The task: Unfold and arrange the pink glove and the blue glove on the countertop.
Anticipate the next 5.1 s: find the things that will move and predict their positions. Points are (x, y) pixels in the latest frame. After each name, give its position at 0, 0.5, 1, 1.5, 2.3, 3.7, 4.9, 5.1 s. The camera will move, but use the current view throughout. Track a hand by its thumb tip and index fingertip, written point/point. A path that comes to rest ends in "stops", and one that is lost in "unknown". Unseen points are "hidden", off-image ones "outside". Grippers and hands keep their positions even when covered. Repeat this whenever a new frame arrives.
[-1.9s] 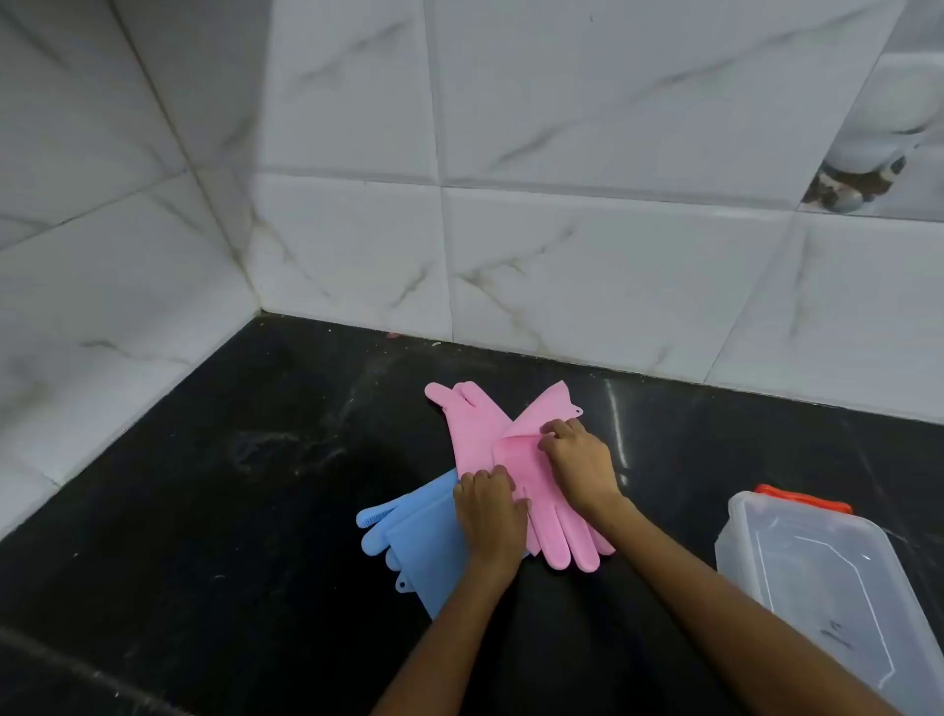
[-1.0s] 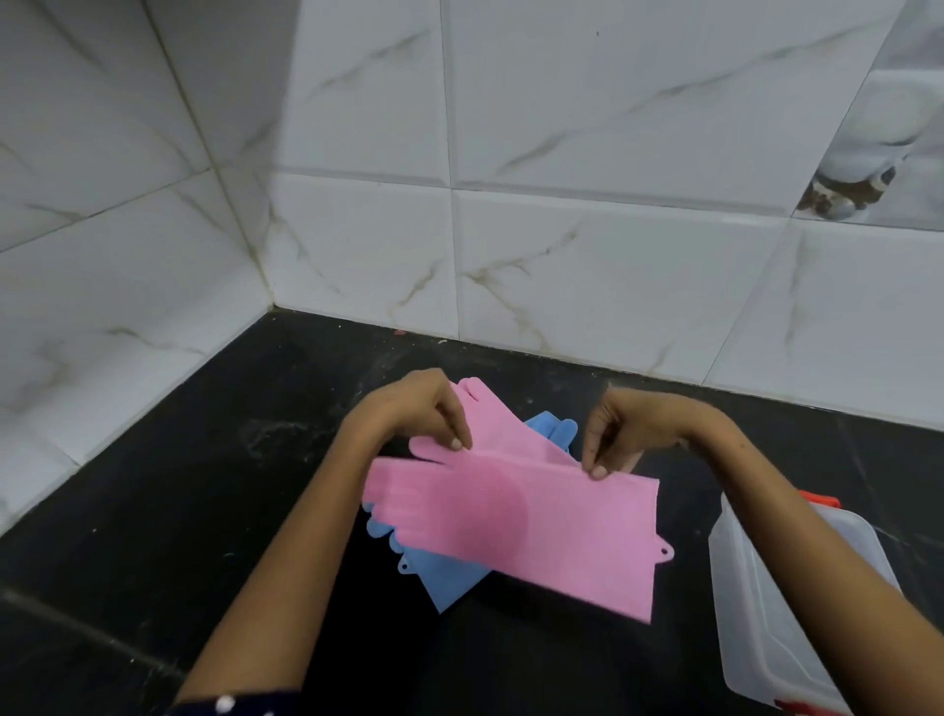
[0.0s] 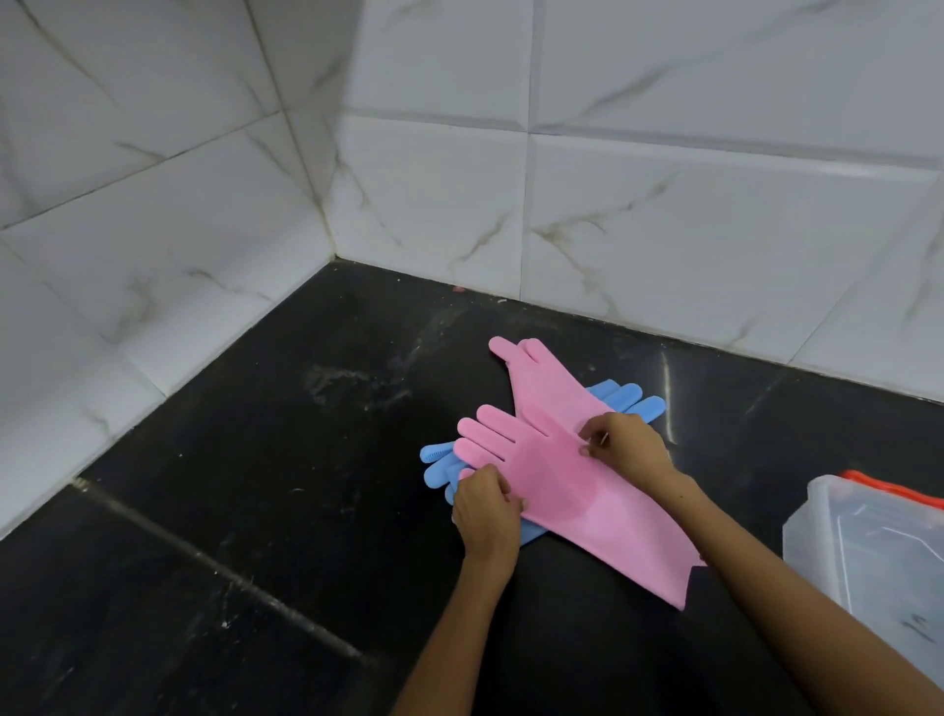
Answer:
pink silicone glove: (575, 499) (438, 440) (399, 404) (410, 416) stops
pink silicone glove: (553, 396) (553, 396) (552, 396) (572, 410) (617, 461) (557, 451) (433, 417) (432, 429)
blue silicone glove: (531, 528) (531, 528) (531, 528) (531, 528) (531, 528) (531, 528) (546, 470) (563, 491)
left hand: (514, 493)/(508, 493) (423, 376)/(427, 366) (479, 440)/(474, 433) (462, 441)/(469, 445) (572, 410)/(583, 401) (527, 415)/(536, 401) (476, 424)/(473, 421) (471, 436)/(472, 431)
right hand: (585, 448)/(584, 437) (523, 428)/(522, 425) (522, 448)/(530, 416) (576, 455)/(570, 452) (673, 498)/(678, 492) (609, 424)/(613, 413) (531, 429)/(509, 428) (552, 443)/(533, 446)

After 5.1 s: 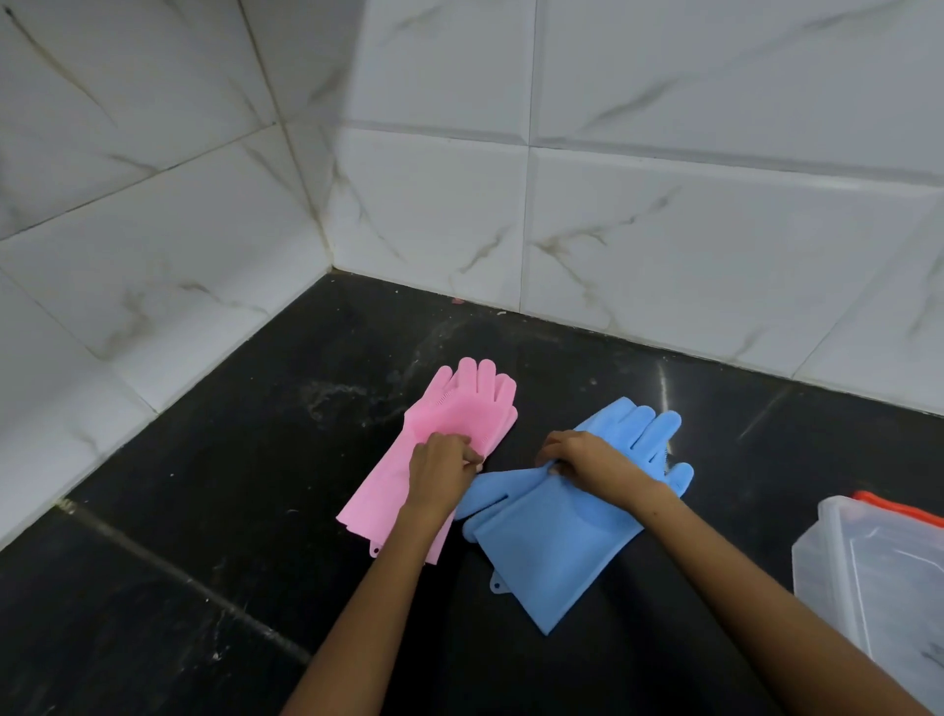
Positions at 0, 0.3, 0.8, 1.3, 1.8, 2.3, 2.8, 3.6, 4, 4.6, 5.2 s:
blue silicone glove: (575, 520) (589, 528) (610, 531) (626, 551) (691, 592) (708, 601) (708, 601) (708, 601) (686, 579) (718, 588) (717, 586)
blue silicone glove: (504, 487) (504, 487) (587, 528) (604, 534) (607, 528) (597, 538) (638, 565) (595, 550) (574, 547) (568, 547) (564, 543)
left hand: (476, 455)/(477, 450) (513, 468)/(512, 469) (530, 518)/(525, 522) (553, 503)/(562, 498) (601, 530)/(581, 518) (558, 483)/(565, 479) (599, 402)/(612, 410) (534, 504)/(547, 499) (594, 534)/(592, 485) (599, 546)/(595, 493) (611, 539)/(614, 495)
right hand: (560, 463)/(539, 466) (570, 476)/(542, 459) (637, 537)/(614, 504) (688, 538)/(677, 527) (639, 541)/(648, 499) (610, 478)/(581, 452) (629, 497)/(633, 499) (633, 556)/(642, 570) (629, 535)/(654, 491) (693, 553)/(719, 512) (670, 536)/(683, 494)

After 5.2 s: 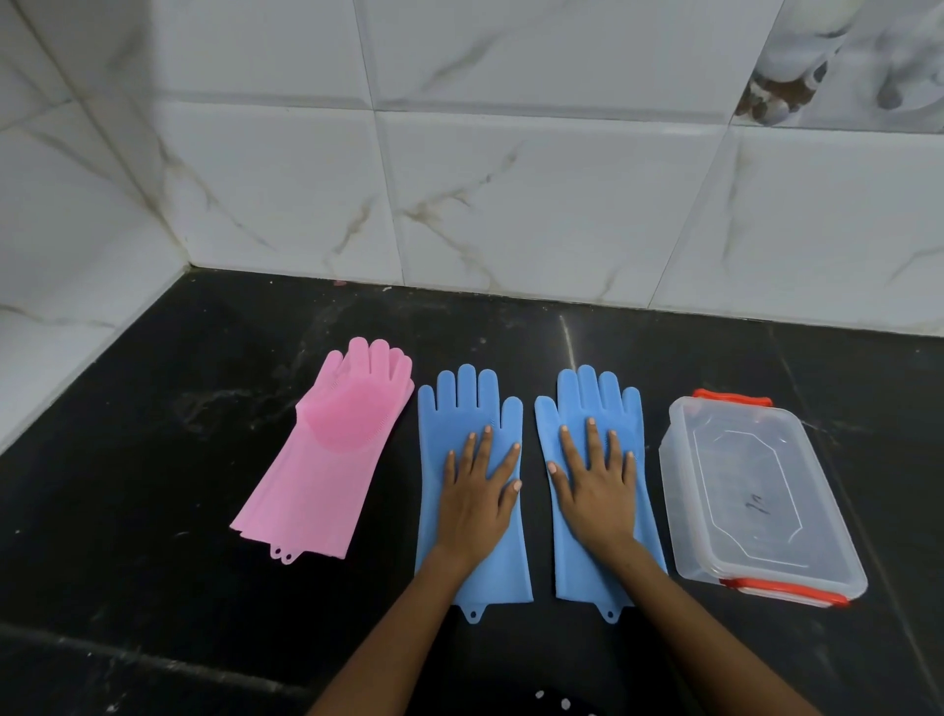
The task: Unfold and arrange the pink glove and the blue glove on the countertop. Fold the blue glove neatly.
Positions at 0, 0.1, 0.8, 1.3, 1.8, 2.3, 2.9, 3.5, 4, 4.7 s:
blue silicone glove: (599, 495) (601, 496) (600, 499) (600, 502) (600, 492) (598, 496) (486, 512) (474, 510) (470, 519) (469, 509)
left hand: (513, 479)/(511, 440) (514, 481)/(511, 442) (517, 482)/(511, 438) (578, 488)/(576, 483) (663, 535)/(635, 541) (632, 517)/(619, 518) (434, 527)/(432, 531) (427, 526)/(423, 521) (422, 543)/(415, 538) (418, 539)/(455, 505)
right hand: (557, 462)/(569, 424) (560, 466)/(571, 427) (559, 481)/(573, 439) (620, 435)/(614, 429) (625, 434)/(620, 426) (636, 420)/(631, 414) (477, 446)/(469, 446) (507, 522)/(527, 516) (507, 564)/(530, 556) (480, 455)/(481, 425)

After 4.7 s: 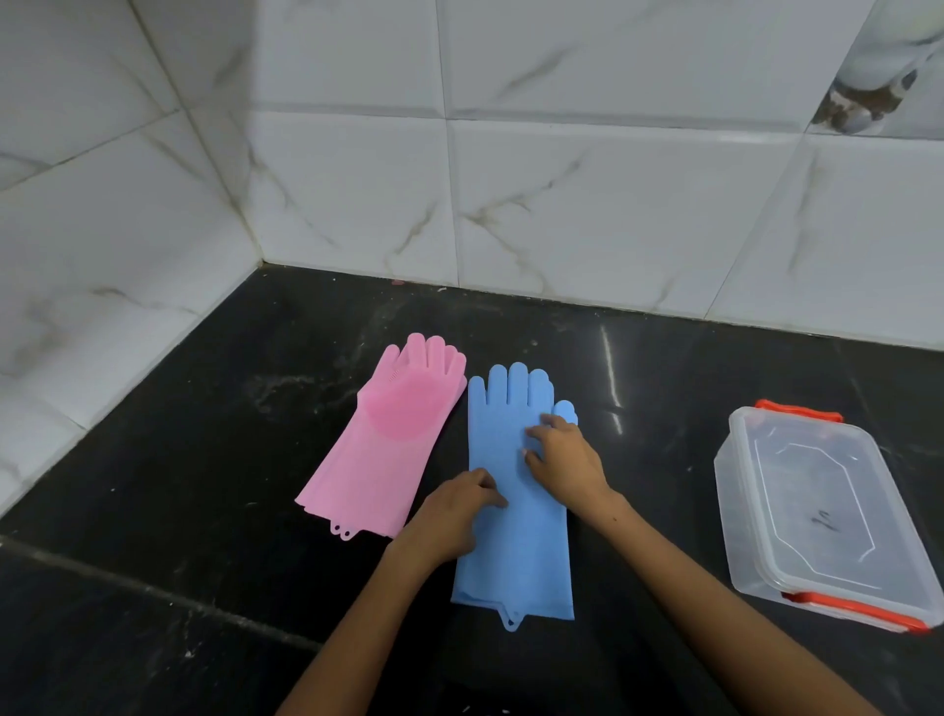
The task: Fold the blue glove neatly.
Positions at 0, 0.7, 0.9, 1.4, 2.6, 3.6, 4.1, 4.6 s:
blue silicone glove: (516, 499) (519, 492) (519, 496) (538, 485) (543, 489) (547, 498) (546, 463) (544, 474)
left hand: (467, 523)/(503, 494) (473, 456)/(483, 444) (485, 466)/(484, 449) (501, 473)/(491, 451) (507, 509)/(500, 496) (496, 516)/(505, 505) (502, 491)/(505, 500) (509, 501)/(506, 506)
right hand: (529, 448)/(531, 419) (566, 461)/(576, 462) (569, 466)/(577, 469) (576, 465)/(585, 468) (590, 533)/(607, 529) (600, 508)/(584, 507) (594, 479)/(595, 489) (592, 510)/(590, 511)

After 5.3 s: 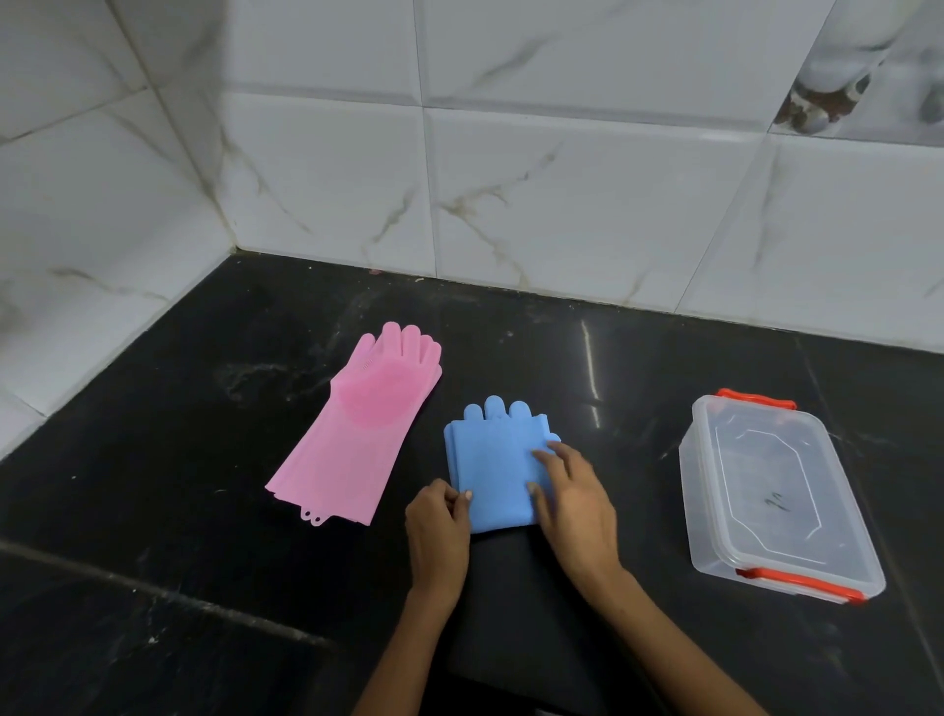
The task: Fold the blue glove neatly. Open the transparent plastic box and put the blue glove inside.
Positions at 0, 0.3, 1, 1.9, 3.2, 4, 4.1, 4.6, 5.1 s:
blue silicone glove: (501, 468) (497, 469) (503, 462) (513, 462) (523, 465) stops
transparent plastic box with red latches: (774, 497) (774, 497) (774, 497) (774, 497) (668, 449) (659, 451) (664, 451) stops
transparent plastic lid: (785, 490) (785, 490) (785, 490) (785, 490) (674, 434) (663, 437) (669, 437) stops
left hand: (469, 488)/(464, 507) (467, 487)/(459, 500) (488, 463)/(483, 425) (516, 448)/(522, 429) (618, 439)/(605, 435) (682, 444)/(681, 397) (678, 442)/(680, 398) (587, 391)/(573, 377) (584, 404)/(560, 363)
right hand: (533, 483)/(539, 451) (496, 466)/(498, 425) (527, 462)/(533, 421) (568, 439)/(565, 414) (708, 498)/(686, 460) (763, 435)/(770, 426) (712, 424)/(719, 389) (676, 415)/(686, 378) (669, 413)/(678, 376)

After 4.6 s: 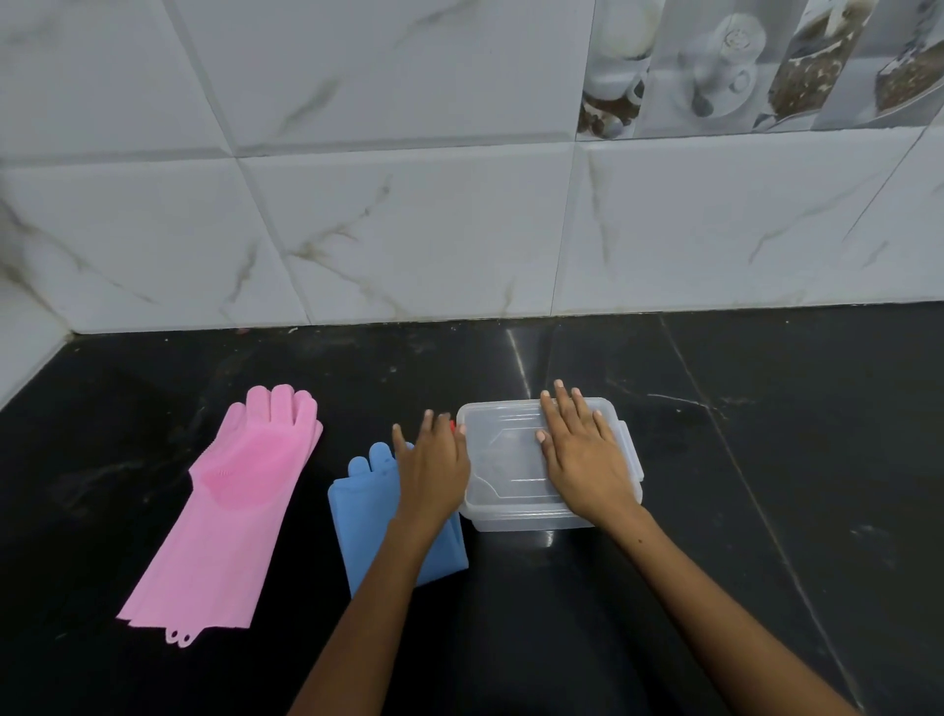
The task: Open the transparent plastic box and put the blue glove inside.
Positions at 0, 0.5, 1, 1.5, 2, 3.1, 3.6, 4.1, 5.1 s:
blue silicone glove: (383, 520) (383, 520) (383, 520) (383, 520) (383, 520) (383, 520) (383, 520) (382, 528) (364, 557)
transparent plastic box with red latches: (546, 469) (539, 468) (534, 489) (534, 489) (542, 489) stops
transparent plastic lid: (546, 456) (537, 456) (534, 478) (533, 477) (555, 436) (661, 479) stops
left hand: (456, 424)/(446, 410) (447, 442)/(426, 401) (488, 549)/(428, 407) (486, 537)/(422, 408) (488, 507)/(447, 398) (531, 467)/(506, 414) (474, 436)/(470, 397) (375, 485)/(392, 448) (350, 507)/(365, 481)
right hand: (543, 428)/(548, 388) (535, 428)/(540, 388) (535, 538)/(507, 425) (523, 532)/(498, 435) (527, 460)/(551, 389) (562, 447)/(571, 415) (541, 475)/(541, 441) (427, 581)/(406, 566) (412, 592)/(434, 545)

